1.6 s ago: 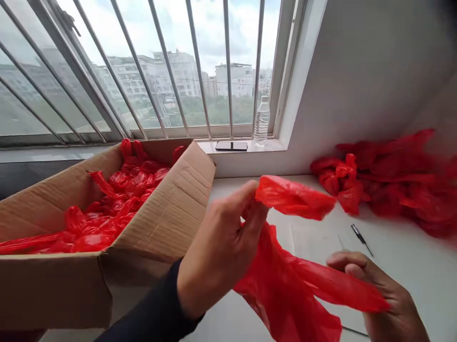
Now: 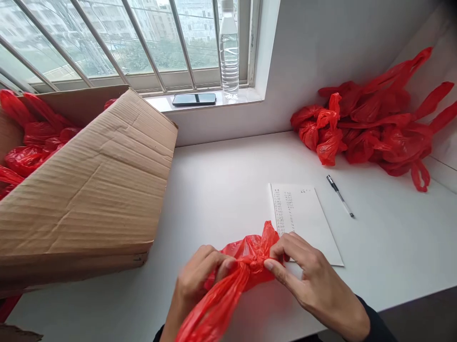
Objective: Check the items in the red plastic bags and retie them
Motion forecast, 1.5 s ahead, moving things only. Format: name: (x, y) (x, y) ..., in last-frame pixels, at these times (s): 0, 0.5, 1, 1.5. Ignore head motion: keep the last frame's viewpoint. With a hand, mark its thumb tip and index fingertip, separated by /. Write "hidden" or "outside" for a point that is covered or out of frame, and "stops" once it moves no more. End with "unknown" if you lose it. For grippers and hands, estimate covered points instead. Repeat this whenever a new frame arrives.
red plastic bag: (246, 263) (253, 265) (250, 273) (257, 269)
left hand: (226, 265)/(231, 271) (240, 257)/(239, 271) (232, 259)/(233, 266) (234, 257)/(235, 269)
right hand: (273, 257)/(282, 269) (279, 252)/(286, 263) (274, 258)/(277, 263) (289, 247)/(290, 252)

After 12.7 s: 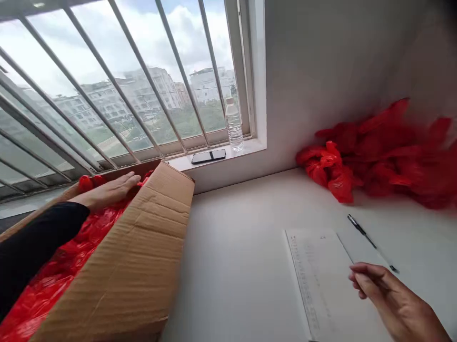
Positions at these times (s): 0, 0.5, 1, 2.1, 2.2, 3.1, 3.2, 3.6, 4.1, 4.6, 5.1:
black and clear pen: (372, 242) (377, 238) (363, 232) (327, 230) (323, 233) (309, 252) stops
black pen cap: (354, 222) (359, 219) (331, 218) (269, 285) (269, 281) (254, 267) stops

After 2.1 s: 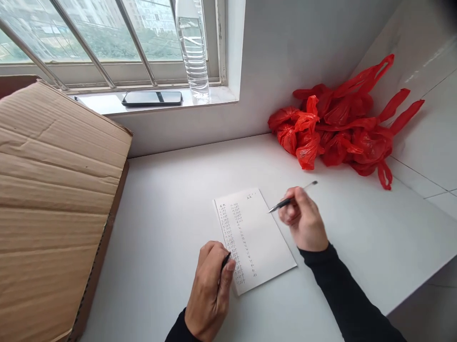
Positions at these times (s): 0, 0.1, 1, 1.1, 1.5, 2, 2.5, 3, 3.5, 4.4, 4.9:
black and clear pen: (291, 198) (287, 201) (274, 218) stops
black pen cap: (226, 259) (227, 256) (213, 242) stops
left hand: (229, 262)/(230, 277) (227, 257)/(231, 265) (215, 242)/(223, 236) stops
right hand: (294, 196)/(284, 205) (292, 197)/(281, 201) (247, 224)/(244, 227) (247, 225)/(243, 228) (247, 224)/(246, 225) (246, 226)/(245, 229) (248, 225)/(247, 228) stops

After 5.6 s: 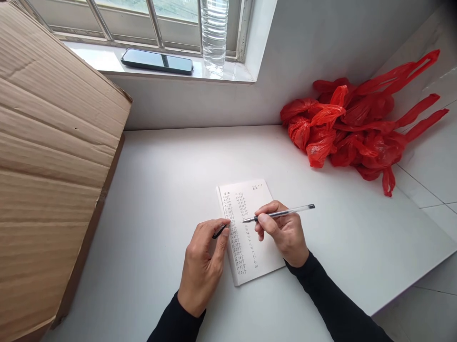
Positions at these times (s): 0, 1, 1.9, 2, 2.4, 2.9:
black and clear pen: (279, 214) (265, 226) (292, 206) (294, 204) (297, 190) (280, 208)
black pen cap: (219, 231) (239, 253) (281, 223) (280, 219) (280, 201) (264, 221)
left hand: (226, 233)/(230, 223) (238, 255)/(241, 265) (199, 219)/(204, 204) stops
right hand: (259, 214)/(258, 217) (247, 236)/(241, 251) (300, 192)/(284, 195) (312, 190)/(293, 186) (307, 195)/(281, 204) (282, 205)/(276, 198)

